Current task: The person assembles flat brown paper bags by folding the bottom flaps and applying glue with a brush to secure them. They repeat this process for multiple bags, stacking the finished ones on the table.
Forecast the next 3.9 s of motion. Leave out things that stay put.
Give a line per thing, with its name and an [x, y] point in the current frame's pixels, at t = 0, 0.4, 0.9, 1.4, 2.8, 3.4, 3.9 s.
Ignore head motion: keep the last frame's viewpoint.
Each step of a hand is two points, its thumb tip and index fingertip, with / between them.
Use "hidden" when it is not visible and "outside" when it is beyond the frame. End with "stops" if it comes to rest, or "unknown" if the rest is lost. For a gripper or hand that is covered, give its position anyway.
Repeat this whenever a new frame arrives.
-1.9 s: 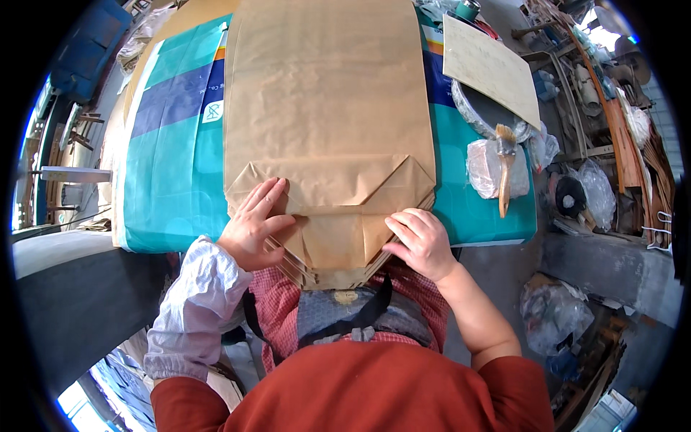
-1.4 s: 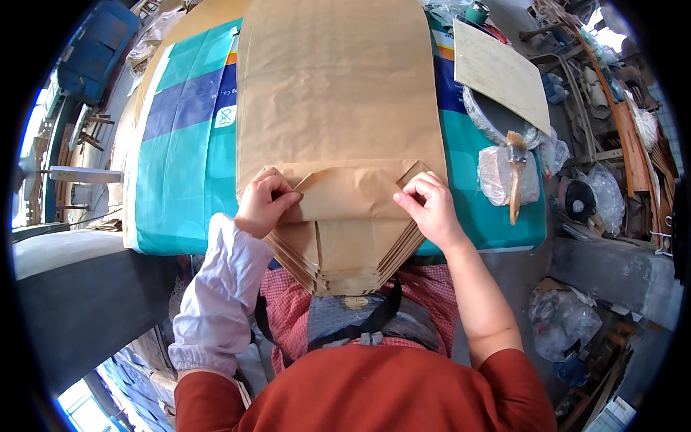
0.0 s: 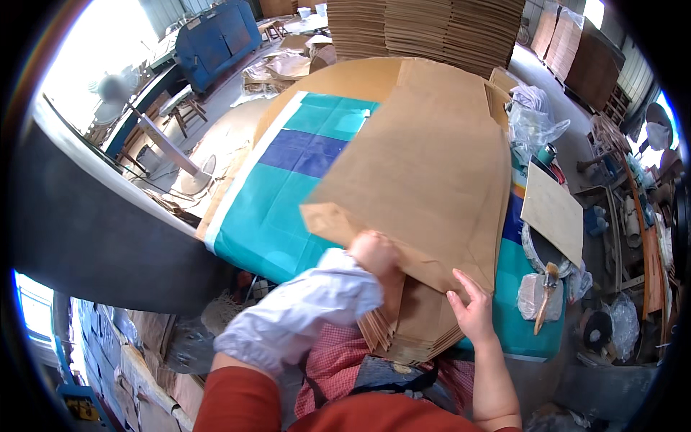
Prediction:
brown paper bag: [416, 178] [295, 178] stops
brown paper bag: [423, 313] [423, 313] [439, 204] [440, 217] [445, 221] [441, 219] [434, 225]
left hand: [386, 263]/[383, 251] [259, 251]/[267, 237] [378, 252]/[376, 242] [366, 265]/[372, 261] [394, 240]/[399, 237] [420, 240]/[415, 232] [396, 297]/[397, 288]
right hand: [454, 293]/[460, 274] [449, 293]/[449, 283] [469, 289]/[477, 278] [473, 286]/[470, 284] [397, 275]/[402, 278] [433, 317]/[434, 315] [457, 315]/[452, 291]

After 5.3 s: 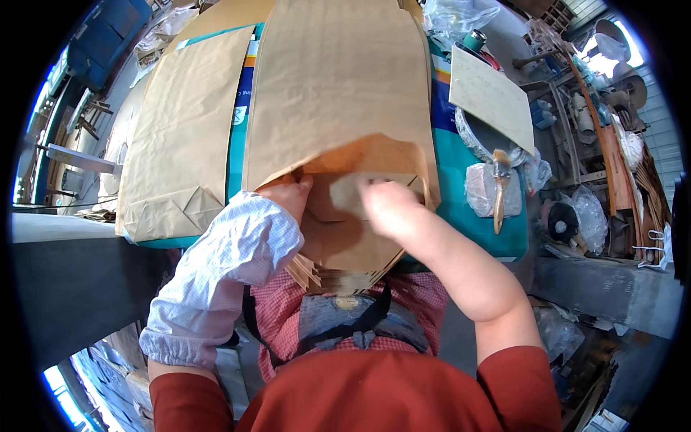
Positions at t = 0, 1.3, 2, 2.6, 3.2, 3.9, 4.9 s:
brown paper bag: [338, 113] [353, 110] [360, 104] [339, 116] stops
wooden-handled glue brush: [501, 186] [508, 200] [523, 153] [345, 184] [436, 213] [444, 184] [437, 149]
left hand: [286, 209]/[298, 177] [317, 254]/[306, 203] [310, 246]/[308, 171] [320, 246]/[312, 160] [309, 239]/[304, 178] [305, 212]/[300, 209] [311, 193]/[311, 192]
right hand: [379, 212]/[373, 194] [504, 207]/[503, 193] [523, 156]/[520, 149] [332, 182]/[330, 188] [428, 207]/[428, 212] [446, 179]/[440, 176] [454, 159]/[440, 145]

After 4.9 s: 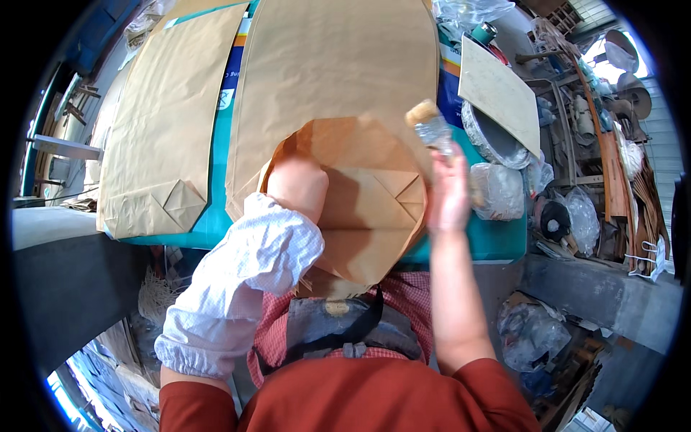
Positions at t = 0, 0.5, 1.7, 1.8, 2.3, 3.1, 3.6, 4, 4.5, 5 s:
brown paper bag: [335, 103] [338, 119] [334, 125] [335, 125] [329, 123] [338, 120] [336, 111] [335, 104] [346, 105] [341, 105]
wooden-handled glue brush: [443, 146] [387, 152] [369, 295] [364, 300] [337, 288] [391, 295] [398, 126] [325, 140] [490, 186] [503, 189]
left hand: [303, 187]/[302, 186] [288, 191]/[274, 155] [309, 205]/[306, 161] [310, 202]/[310, 160] [305, 186]/[309, 166] [299, 186]/[308, 166] [295, 191]/[306, 169] [300, 196]/[296, 179] [289, 192]/[291, 181] [284, 158]/[286, 133]
right hand: [461, 159]/[446, 142] [418, 157]/[389, 143] [369, 304]/[364, 292] [364, 309]/[360, 297] [348, 299]/[336, 288] [384, 305]/[384, 298] [388, 124]/[389, 123] [317, 140]/[318, 141] [484, 180]/[488, 162] [399, 173]/[403, 163]

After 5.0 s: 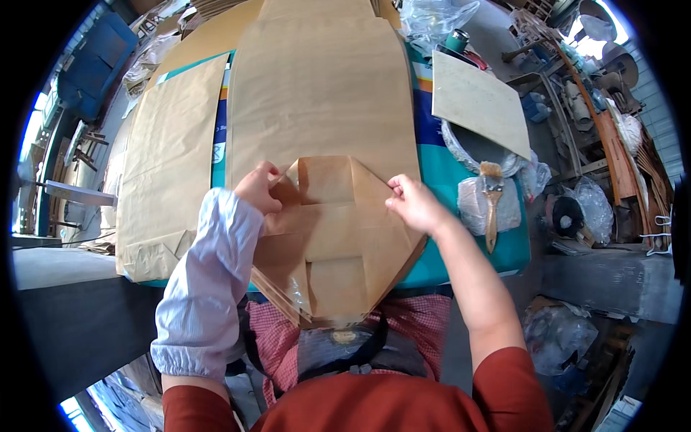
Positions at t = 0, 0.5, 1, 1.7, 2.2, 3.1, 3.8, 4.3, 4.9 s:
brown paper bag: [322, 146] [320, 157] [321, 166] [321, 155] [322, 153] [172, 154] [168, 172] stops
brown paper bag: hidden hidden hidden hidden hidden [309, 130] [309, 141] [320, 151] [316, 162]
left hand: [277, 202]/[277, 178] [273, 240]/[279, 221] [275, 287]/[300, 266] [292, 230]/[278, 237] [319, 269]/[323, 218] [156, 234]/[152, 215] [256, 207]/[260, 199] [274, 220]/[267, 199] [306, 267]/[308, 221]
right hand: [386, 202]/[389, 191] [398, 232]/[384, 218] [399, 279]/[389, 265] [372, 229]/[387, 232] [331, 268]/[327, 220] [356, 222]/[354, 207] [387, 203]/[391, 185] [372, 217]/[383, 196] [332, 267]/[325, 220]

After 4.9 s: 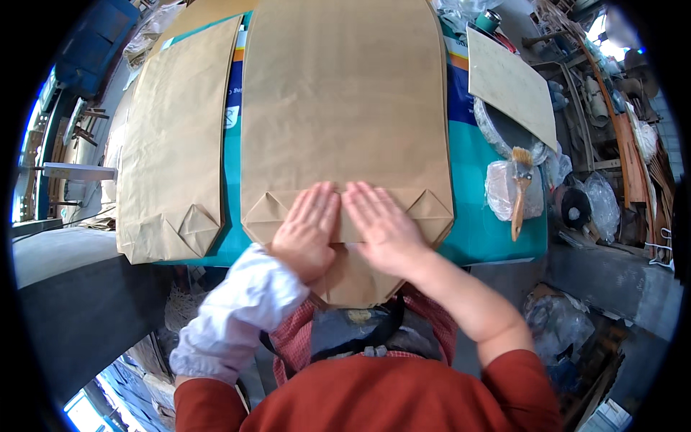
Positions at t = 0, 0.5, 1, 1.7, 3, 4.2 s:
brown paper bag: [345, 130] [349, 120] [355, 121] [352, 119] [357, 104] [347, 115]
left hand: [326, 242]/[332, 193] [303, 197]/[288, 152] [291, 177]/[305, 173] [333, 186]/[337, 180] [324, 241]/[313, 205] [329, 261]/[313, 162]
right hand: [354, 243]/[351, 193] [409, 193]/[412, 166] [307, 192]/[316, 191] [381, 254]/[384, 228] [516, 204]/[513, 194] [535, 180]/[526, 179]

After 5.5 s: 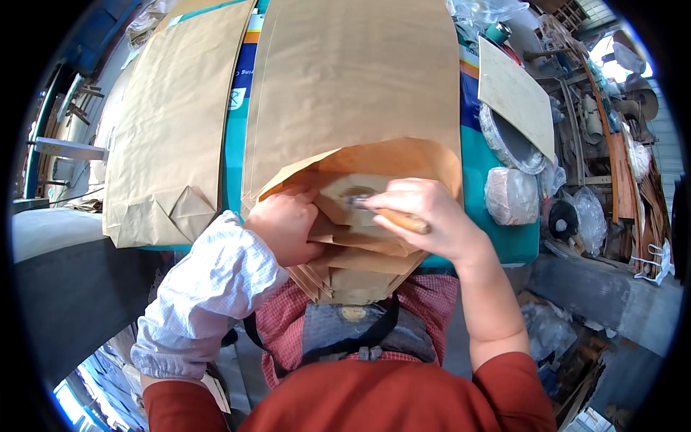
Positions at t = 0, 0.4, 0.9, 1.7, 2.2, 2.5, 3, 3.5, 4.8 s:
brown paper bag: [354, 113] [354, 114] [355, 118] [355, 124] [353, 123] [352, 125] [350, 127] [353, 131] [354, 108]
wooden-handled glue brush: [380, 210] [417, 212] [436, 217] [414, 158] [388, 199] [428, 286] [382, 334] [361, 315] [418, 134]
left hand: [318, 244]/[305, 212] [320, 202]/[312, 194] [321, 187]/[311, 183] [287, 171]/[273, 140] [315, 204]/[321, 165] [324, 214]/[322, 167] [324, 201]/[325, 166] [320, 188]/[326, 169] [316, 200]/[316, 181]
right hand: [383, 218]/[375, 203] [415, 203]/[412, 207] [428, 206]/[431, 213] [437, 161]/[413, 152] [409, 195]/[387, 185] [419, 287]/[420, 275] [375, 326]/[373, 314] [370, 316]/[359, 305] [396, 132]/[396, 131]

